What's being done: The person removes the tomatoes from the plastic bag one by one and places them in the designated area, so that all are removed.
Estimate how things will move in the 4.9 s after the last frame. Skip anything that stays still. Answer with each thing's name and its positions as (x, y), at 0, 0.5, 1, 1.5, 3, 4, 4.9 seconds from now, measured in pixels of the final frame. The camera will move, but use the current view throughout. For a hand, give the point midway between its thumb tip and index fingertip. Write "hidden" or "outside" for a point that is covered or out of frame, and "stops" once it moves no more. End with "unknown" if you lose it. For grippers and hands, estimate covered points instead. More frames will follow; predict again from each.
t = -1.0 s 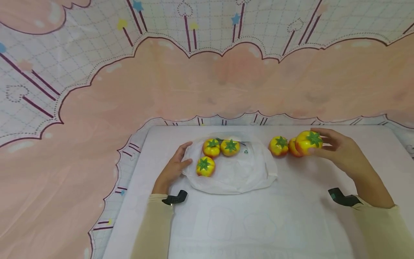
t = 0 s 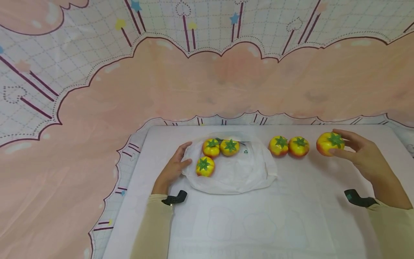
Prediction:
yellow tomato: (330, 144) (329, 146) (327, 147) (324, 146) (321, 150) stops
right hand: (325, 137) (323, 140) (322, 141) (319, 141) (316, 143) (316, 143) (325, 132)

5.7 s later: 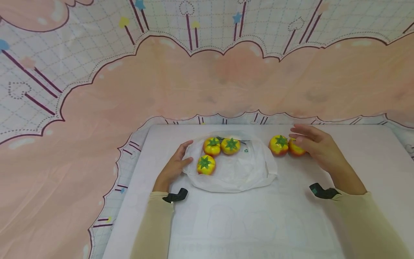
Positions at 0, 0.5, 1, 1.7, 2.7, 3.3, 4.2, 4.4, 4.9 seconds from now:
right hand: (290, 131) (270, 133) (257, 137) (243, 139) (228, 142) (224, 142) (223, 145) stops

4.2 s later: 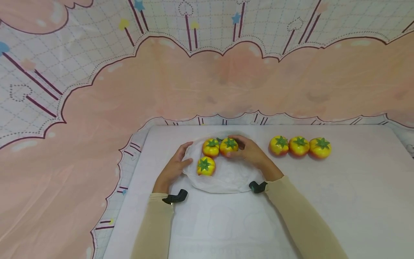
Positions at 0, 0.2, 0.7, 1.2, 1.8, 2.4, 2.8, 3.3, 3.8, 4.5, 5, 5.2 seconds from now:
yellow tomato: (229, 147) (229, 147) (231, 148) (238, 148) (248, 147) (258, 149) (267, 151) (275, 153) (284, 157) (287, 162) stops
right hand: (223, 146) (223, 146) (225, 146) (232, 146) (242, 145) (253, 147) (261, 149) (270, 151) (279, 156) (284, 160) (285, 162) (286, 163)

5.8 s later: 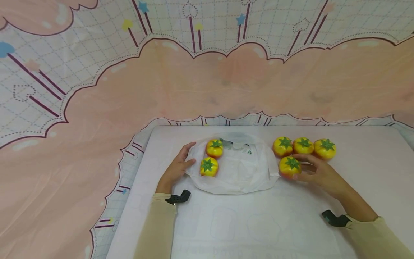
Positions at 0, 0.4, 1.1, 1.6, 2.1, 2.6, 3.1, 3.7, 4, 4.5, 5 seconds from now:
right hand: (289, 165) (288, 166) (288, 167) (290, 165) (291, 159) (284, 152) (268, 148) (247, 148) (236, 151) (222, 154) (211, 160)

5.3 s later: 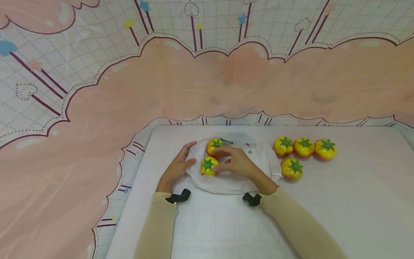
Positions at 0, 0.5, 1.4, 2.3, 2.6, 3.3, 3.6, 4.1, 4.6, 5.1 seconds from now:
yellow tomato: (209, 166) (209, 167) (209, 169) (217, 165) (221, 164) (232, 158) (238, 156) (248, 153) (261, 151) (272, 151)
right hand: (207, 161) (204, 165) (203, 168) (211, 164) (216, 163) (226, 157) (232, 154) (243, 151) (257, 148) (267, 148)

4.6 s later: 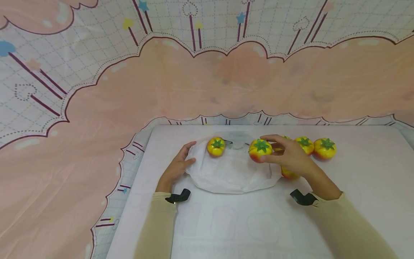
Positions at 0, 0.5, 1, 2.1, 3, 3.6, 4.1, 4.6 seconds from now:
yellow tomato: (260, 151) (271, 151) (282, 149) (306, 151) (312, 160) (315, 166) stops
right hand: (256, 148) (267, 148) (278, 147) (302, 147) (309, 156) (311, 163) (311, 166) (310, 166)

